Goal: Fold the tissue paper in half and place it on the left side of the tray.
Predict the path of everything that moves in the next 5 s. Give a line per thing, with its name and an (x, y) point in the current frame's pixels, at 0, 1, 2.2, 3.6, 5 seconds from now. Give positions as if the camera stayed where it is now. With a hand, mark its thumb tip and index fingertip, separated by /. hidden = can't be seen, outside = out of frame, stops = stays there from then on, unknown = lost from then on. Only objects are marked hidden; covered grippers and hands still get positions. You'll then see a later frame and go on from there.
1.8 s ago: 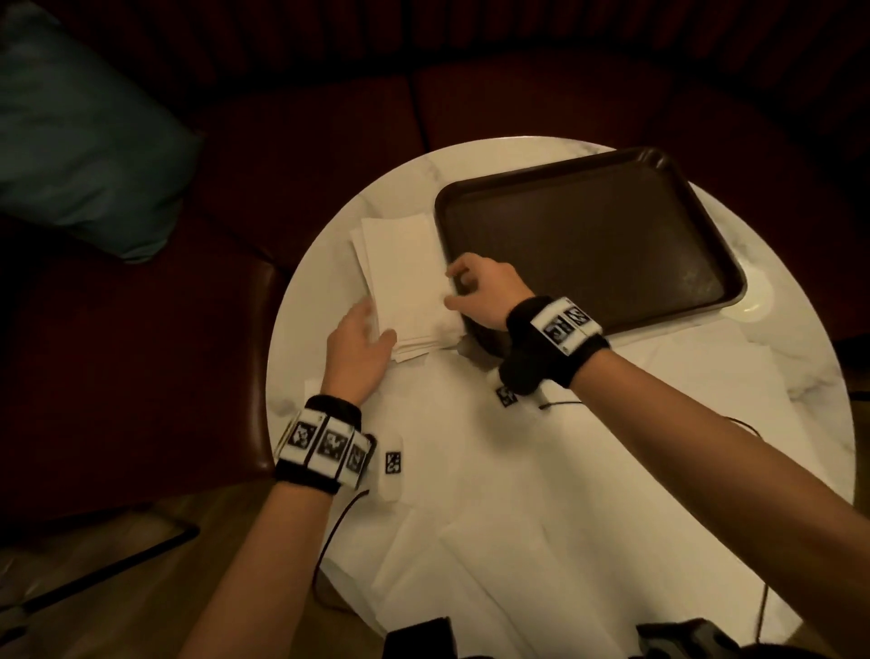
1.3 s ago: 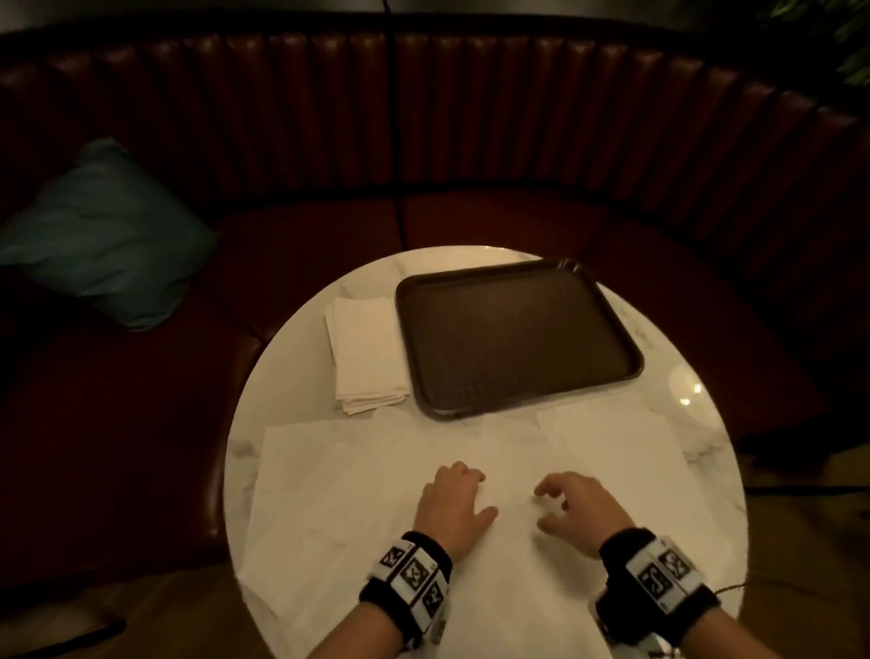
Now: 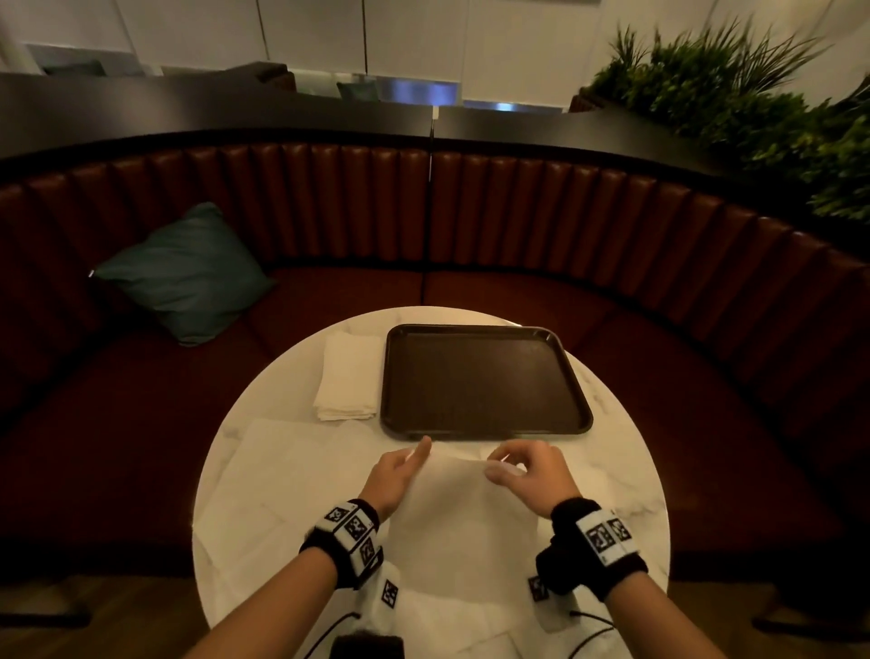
white tissue sheet: (459, 516) (471, 433) (437, 409) (342, 341) (347, 364)
left hand: (435, 433)/(436, 472) (448, 460)/(439, 442) (455, 453)/(436, 415) (368, 390)/(373, 383) (435, 429)/(428, 430)
right hand: (483, 468)/(488, 467) (543, 417)/(520, 409) (443, 423)/(435, 418) (414, 401)/(415, 387) (471, 460)/(461, 452)

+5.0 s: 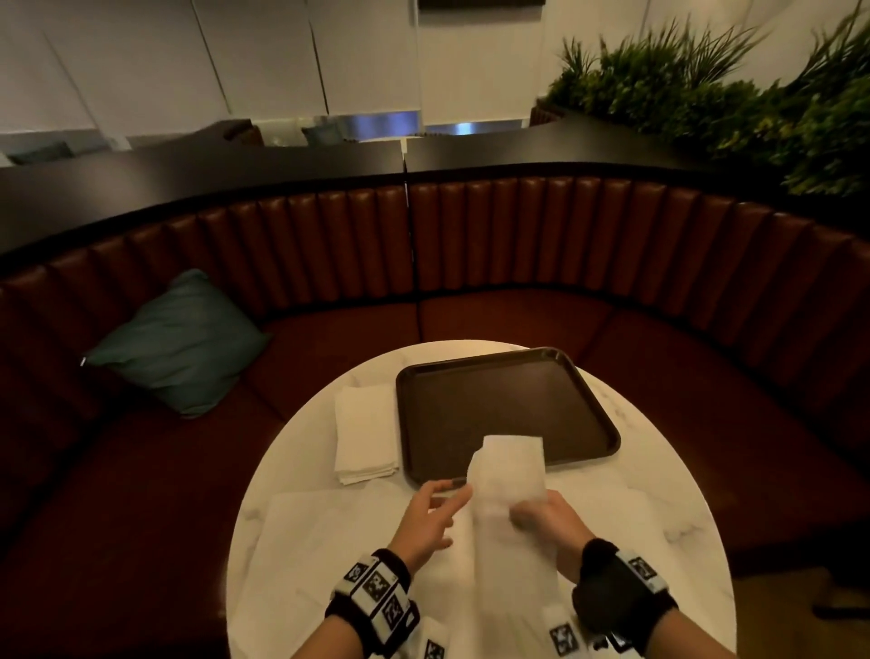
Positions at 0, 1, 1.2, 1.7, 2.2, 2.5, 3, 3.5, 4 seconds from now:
white tissue sheet: (513, 527) (377, 431) (362, 409) (365, 422) stops
white tissue sheet: hidden hidden hidden hidden hidden outside outside (371, 611) (388, 536)
left hand: (468, 486)/(459, 486) (365, 436)/(354, 414) (353, 423)/(343, 391) (356, 451)/(351, 431) (380, 542)/(375, 537) outside/(383, 629) outside/(348, 638) (351, 560)/(365, 506) (321, 533)/(360, 549)
right hand: (511, 513)/(499, 505) (382, 434)/(374, 414) (372, 408)/(365, 386) (372, 425)/(372, 399) (481, 540)/(474, 529) outside/(442, 631) outside/(432, 636) (410, 589)/(397, 529) (397, 521)/(402, 502)

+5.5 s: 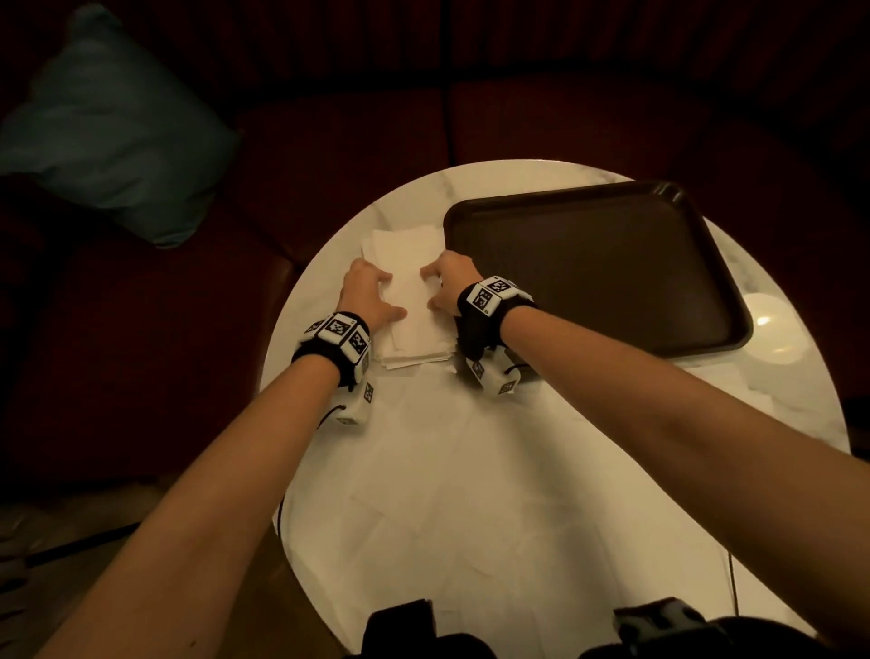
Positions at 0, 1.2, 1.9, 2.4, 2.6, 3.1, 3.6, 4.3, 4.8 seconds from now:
white tissue sheet: hidden (450, 473) (482, 484) (494, 471) (497, 456) (541, 435) (534, 445) (413, 300) (410, 291)
left hand: (406, 314)/(386, 279) (427, 481)/(392, 463) (479, 472)/(459, 452) (486, 457)/(472, 440) (453, 441)/(458, 431) (446, 420)/(448, 394) (513, 444)/(496, 404) (401, 285)/(385, 254) (395, 302)/(388, 267)
right hand: (428, 302)/(426, 271) (510, 523)/(512, 516) (520, 492)/(523, 467) (530, 448)/(546, 455) (534, 446)/(515, 449) (580, 410)/(562, 393) (546, 426)/(551, 408) (425, 276)/(431, 253) (423, 297)/(427, 271)

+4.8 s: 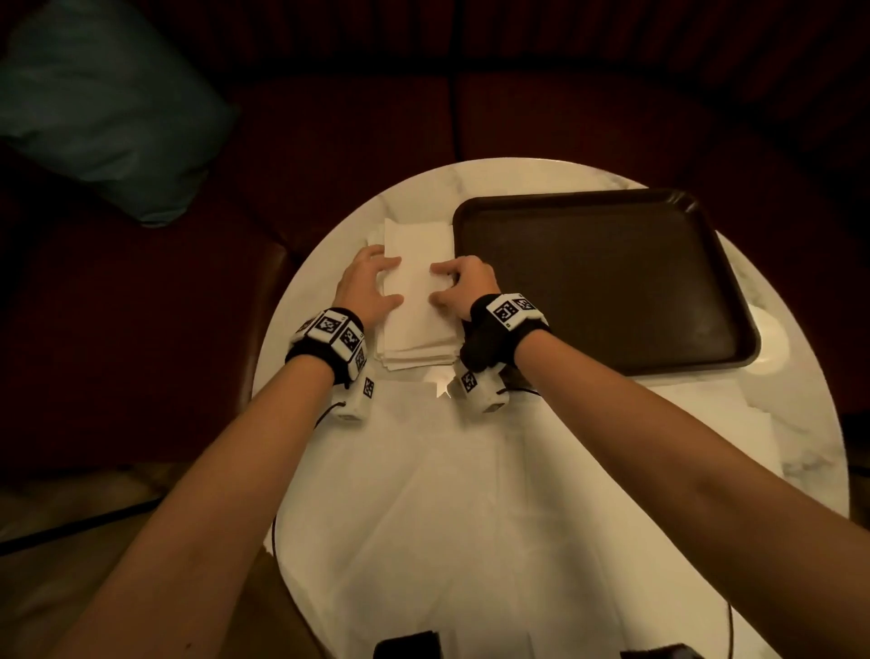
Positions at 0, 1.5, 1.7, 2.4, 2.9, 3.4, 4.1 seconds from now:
white tissue sheet: hidden (783, 627) outside outside (746, 603) (471, 356) (410, 277)
left hand: (401, 300)/(394, 263) (662, 531)/(650, 534) (680, 528)/(680, 539) (695, 466)/(669, 469) (578, 436)/(556, 408) (426, 310)/(442, 305) (397, 288)/(390, 261)
right hand: (430, 297)/(435, 269) (678, 598)/(697, 531) (711, 564)/(724, 514) (711, 531)/(690, 493) (643, 403)/(619, 394) (455, 320)/(462, 317) (432, 273)/(429, 251)

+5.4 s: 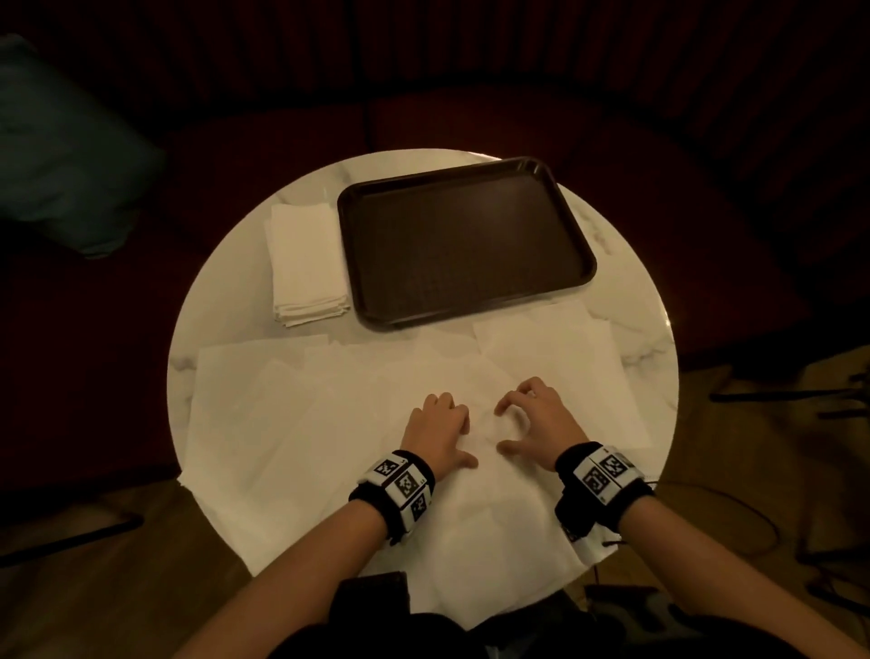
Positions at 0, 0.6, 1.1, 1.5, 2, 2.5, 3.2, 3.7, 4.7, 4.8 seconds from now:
white tissue sheet: (483, 482) (468, 481) (386, 415) (366, 402) (341, 340) (363, 354) (277, 201) (306, 253) (305, 260) (305, 260)
left hand: (480, 461)/(462, 430) (449, 434)/(436, 416) (336, 340)/(322, 326) (287, 348)/(283, 328) (252, 315)/(256, 292) (273, 309)/(288, 319) (280, 242)/(269, 230) (291, 263)/(273, 255) (505, 366)/(487, 340) (509, 362)/(490, 336)
right hand: (497, 448)/(498, 415) (491, 440)/(496, 404) (432, 378)/(438, 371) (419, 320)/(413, 325) (410, 317)/(410, 315) (420, 289)/(417, 298) (460, 264)/(451, 262) (506, 293)/(494, 294) (545, 417)/(558, 378) (524, 446)/(540, 370)

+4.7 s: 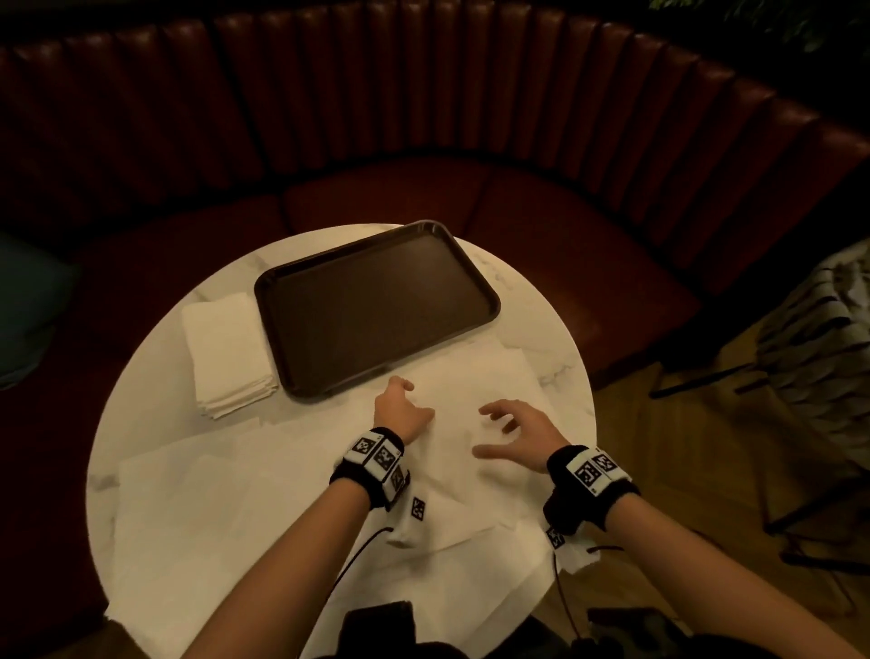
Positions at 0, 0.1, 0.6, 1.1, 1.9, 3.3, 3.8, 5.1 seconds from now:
white tissue sheet: (455, 455) (459, 456) (395, 421) (268, 400) (216, 342) (232, 356) stops
white tissue sheet: hidden hidden hidden hidden hidden (453, 462) (442, 424) (385, 366)
left hand: (431, 410)/(412, 390) (433, 406)/(412, 385) (331, 396)/(332, 395) (255, 414)/(262, 406) (211, 353)/(195, 342) (428, 435)/(413, 424) (409, 395)/(417, 393) (361, 408)/(368, 414)
right hand: (473, 450)/(481, 411) (455, 483)/(461, 407) (405, 400)/(391, 400) (306, 382)/(303, 362) (458, 393)/(450, 384) (468, 456)/(463, 422) (465, 388)/(480, 361) (386, 358)/(386, 336)

